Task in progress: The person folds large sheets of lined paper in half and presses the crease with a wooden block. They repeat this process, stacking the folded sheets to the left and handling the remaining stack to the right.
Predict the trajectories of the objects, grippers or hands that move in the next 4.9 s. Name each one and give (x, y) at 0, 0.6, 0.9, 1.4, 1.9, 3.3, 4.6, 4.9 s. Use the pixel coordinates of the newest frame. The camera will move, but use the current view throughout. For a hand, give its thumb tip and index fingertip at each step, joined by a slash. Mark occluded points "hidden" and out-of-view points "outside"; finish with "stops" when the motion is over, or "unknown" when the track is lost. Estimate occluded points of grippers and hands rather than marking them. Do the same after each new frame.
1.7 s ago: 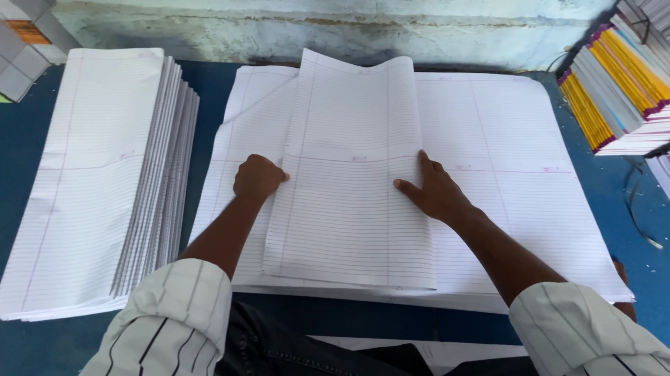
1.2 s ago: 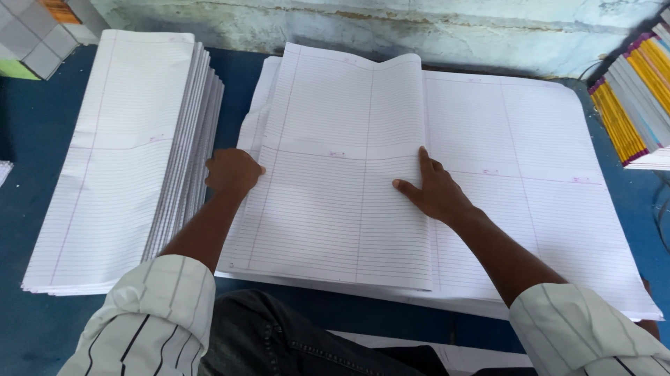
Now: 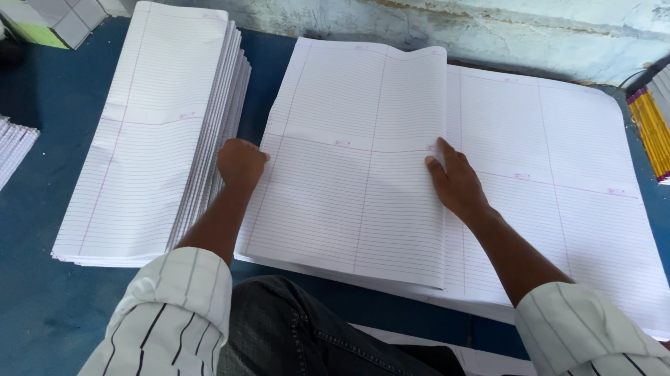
flat brown wooden block: hidden hidden hidden hidden hidden outside (644, 167) (532, 154)
left hand: (268, 155)/(257, 155) (267, 153)/(246, 157) (264, 151)/(246, 158) (286, 147)/(284, 134) (384, 185)/(370, 147) (372, 188)/(378, 149) (372, 188)/(385, 143) (374, 188)/(388, 144)
right hand: (431, 159)/(444, 142) (424, 159)/(446, 139) (418, 167)/(443, 139) (414, 169)/(421, 149) (413, 169)/(420, 149) (642, 308)/(651, 310) (574, 166)/(572, 144) (477, 159)/(469, 137)

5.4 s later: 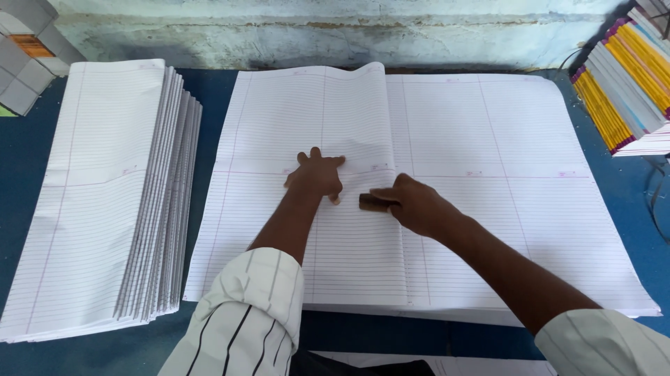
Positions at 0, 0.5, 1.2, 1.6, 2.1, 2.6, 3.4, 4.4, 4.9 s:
flat brown wooden block: (387, 205) (396, 190) (395, 135) (394, 111) (389, 88) (385, 80) (386, 123) (393, 191) (394, 227)
left hand: (336, 205)/(343, 159) (336, 204)/(343, 159) (336, 206)/(343, 158) (336, 209)/(343, 160) (335, 209)/(342, 160) (333, 211)/(340, 161) (334, 209)/(342, 161) (335, 207)/(339, 174) (335, 203)/(326, 180)
right hand: (391, 210)/(372, 192) (400, 195)/(387, 175) (395, 141)/(391, 124) (396, 119)/(393, 101) (389, 96)/(391, 79) (385, 84)/(388, 75) (384, 129)/(383, 111) (396, 195)/(388, 175) (397, 230)/(382, 209)

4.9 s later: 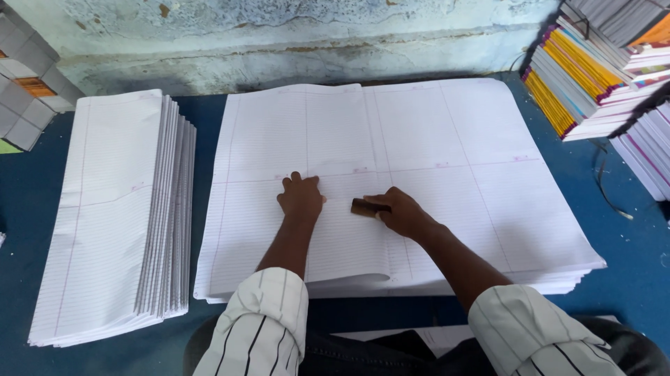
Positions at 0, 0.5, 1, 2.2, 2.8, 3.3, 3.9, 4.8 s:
large folded lined paper sheets: (294, 186) (296, 184) (295, 185) (296, 184) (298, 183) (306, 183) (342, 179) (367, 178)
flat brown wooden block: (375, 210) (383, 245) (388, 261) (478, 188) (486, 193) stops
left hand: (323, 200)/(314, 181) (324, 201)/(314, 181) (323, 199)/(313, 180) (323, 200)/(314, 182) (299, 197)/(296, 187) (251, 199)/(225, 187) (262, 199)/(251, 205) (309, 193)/(304, 185)
right hand: (379, 214)/(364, 199) (389, 248)/(368, 236) (396, 260)/(372, 251) (484, 194)/(479, 190) (378, 178)/(390, 173) (375, 171)/(378, 181) (412, 162)/(414, 176) (395, 160)/(410, 155)

